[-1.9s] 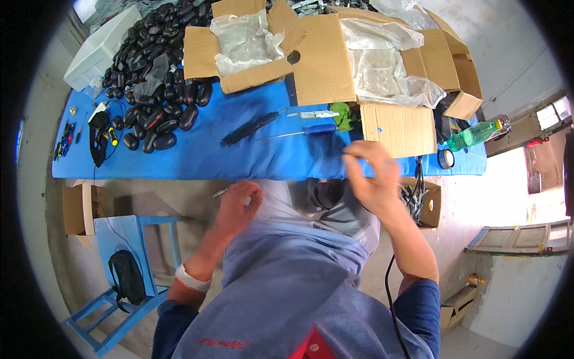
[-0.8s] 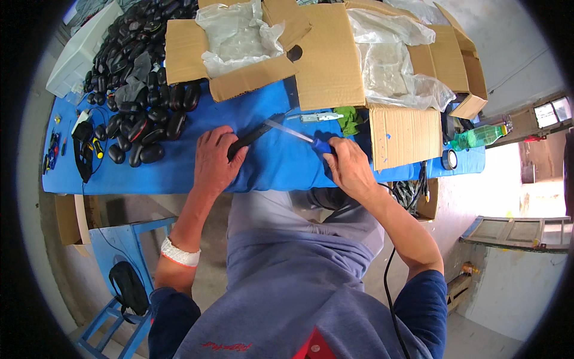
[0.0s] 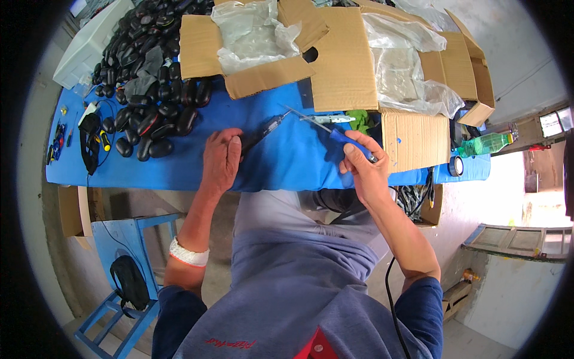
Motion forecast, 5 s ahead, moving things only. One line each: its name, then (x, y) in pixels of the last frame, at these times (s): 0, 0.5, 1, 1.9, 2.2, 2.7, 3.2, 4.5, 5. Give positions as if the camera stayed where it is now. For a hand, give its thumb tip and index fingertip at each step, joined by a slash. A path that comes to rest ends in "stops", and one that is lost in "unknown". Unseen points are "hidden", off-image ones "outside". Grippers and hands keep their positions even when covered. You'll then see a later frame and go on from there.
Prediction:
blue-handled screwdriver: (335, 134) (309, 137) (309, 139) (339, 155) (340, 156) (338, 156) (328, 137) (297, 168) (291, 175)
black pen-shaped tool with metal tip: (259, 136) (265, 133) (271, 132) (270, 142) (272, 143) (272, 143) (276, 146) (290, 191) (290, 201)
left hand: (235, 138)/(240, 137) (248, 140)/(243, 143) (263, 140)/(252, 140) (260, 150)/(249, 152) (260, 149)/(249, 152) (261, 149)/(250, 153) (261, 156)/(255, 155) (281, 186)/(291, 204) (293, 185)/(301, 203)
right hand: (345, 148)/(344, 135) (314, 144)/(316, 137) (314, 146)/(313, 141) (354, 156)/(348, 157) (353, 156)/(348, 159) (353, 155)/(346, 158) (334, 149)/(333, 137) (299, 178)/(300, 169) (297, 184)/(295, 176)

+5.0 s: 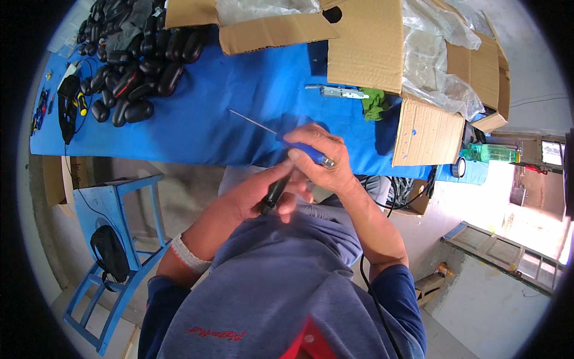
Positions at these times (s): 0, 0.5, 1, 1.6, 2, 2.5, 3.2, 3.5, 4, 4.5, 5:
blue-handled screwdriver: (283, 139) (378, 149) (354, 167) (355, 165) (355, 165) (355, 164) (349, 157) (351, 149) (346, 146) (338, 156) (341, 156)
black pen-shaped tool with metal tip: (280, 184) (289, 166) (291, 166) (293, 167) (294, 166) (294, 167) (294, 167) (294, 168) (295, 169) (296, 172) (297, 175)
left hand: (285, 156)/(299, 186) (289, 159)/(297, 186) (294, 162)/(296, 188) (295, 163)/(297, 187) (295, 162)/(296, 187) (296, 162)/(296, 187) (298, 162)/(296, 187) (298, 163)/(296, 187) (298, 167)/(295, 189) (300, 169)/(296, 191) (301, 172)/(297, 193)
right hand: (292, 154)/(290, 139) (403, 150)/(390, 147) (374, 161)/(366, 168) (374, 158)/(367, 166) (375, 157)/(366, 166) (376, 156)/(368, 167) (384, 146)/(363, 156) (379, 135)/(385, 136) (364, 134)/(375, 129) (353, 152)/(367, 137) (360, 149)/(368, 136)

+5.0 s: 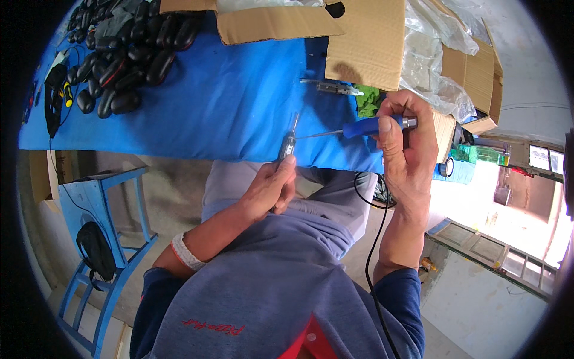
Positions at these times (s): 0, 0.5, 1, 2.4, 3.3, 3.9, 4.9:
right hand: (379, 119)/(389, 103) (367, 126)/(379, 116) (373, 123)/(386, 103) (373, 127)/(398, 100) (375, 137)/(391, 108) (373, 139)/(395, 108) (384, 133)/(398, 105)

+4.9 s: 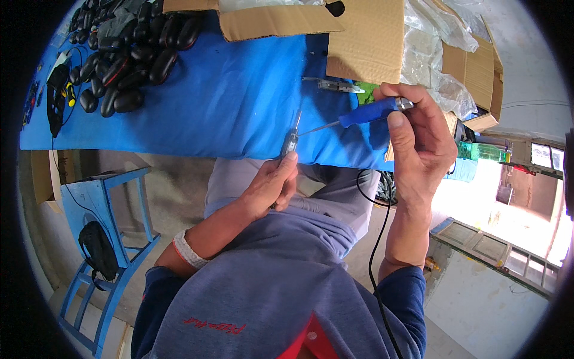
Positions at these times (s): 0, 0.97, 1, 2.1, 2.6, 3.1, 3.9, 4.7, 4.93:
blue-handled screwdriver: (349, 118) (353, 126) (352, 126) (357, 128) (356, 127) (354, 130) (354, 126) (356, 127) (374, 124)
right hand: (385, 113)/(398, 84) (389, 118)/(398, 91) (389, 117)/(398, 91) (389, 119)/(407, 91) (389, 118)/(409, 93) (385, 122)/(404, 98) (385, 122)/(403, 90) (391, 117)/(402, 93) (415, 115)/(424, 99)

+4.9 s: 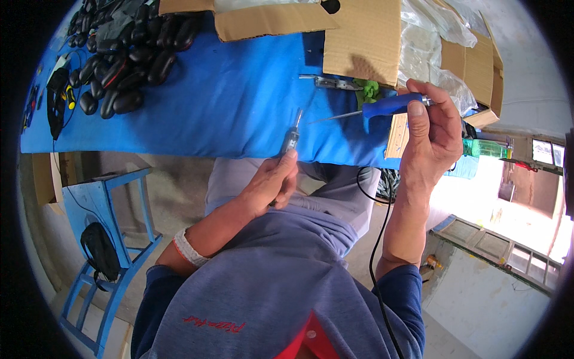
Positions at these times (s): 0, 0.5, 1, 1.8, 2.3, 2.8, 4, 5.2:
blue-handled screwdriver: (370, 110) (363, 130) (360, 132) (364, 129) (358, 131) stops
right hand: (411, 100)/(421, 84) (405, 125)/(415, 111) (401, 130)/(413, 114) (404, 127)/(415, 113) (399, 131)/(412, 115) stops

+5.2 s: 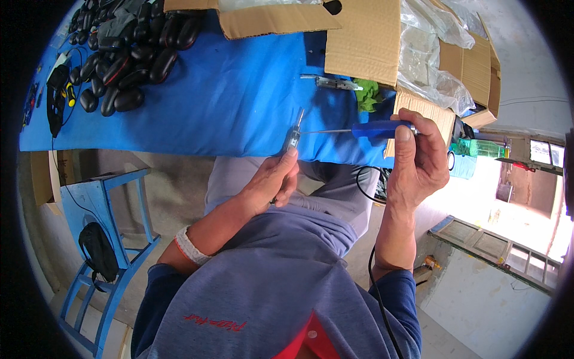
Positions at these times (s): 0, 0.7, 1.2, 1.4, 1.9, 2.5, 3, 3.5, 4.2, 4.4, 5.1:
blue-handled screwdriver: (359, 130) (355, 121) (353, 116) (355, 117) (352, 117) (353, 120) (354, 119) (354, 119) (365, 125) (365, 127) (374, 143)
right hand: (398, 129)/(410, 114) (398, 106)/(398, 95) (406, 101)/(402, 78) (403, 101)/(405, 82) (380, 106)/(400, 89) (386, 111)/(404, 88) (388, 112)/(405, 89) (388, 115)/(402, 88) (402, 125)/(421, 105) (402, 128)/(421, 109) (409, 149)/(426, 134)

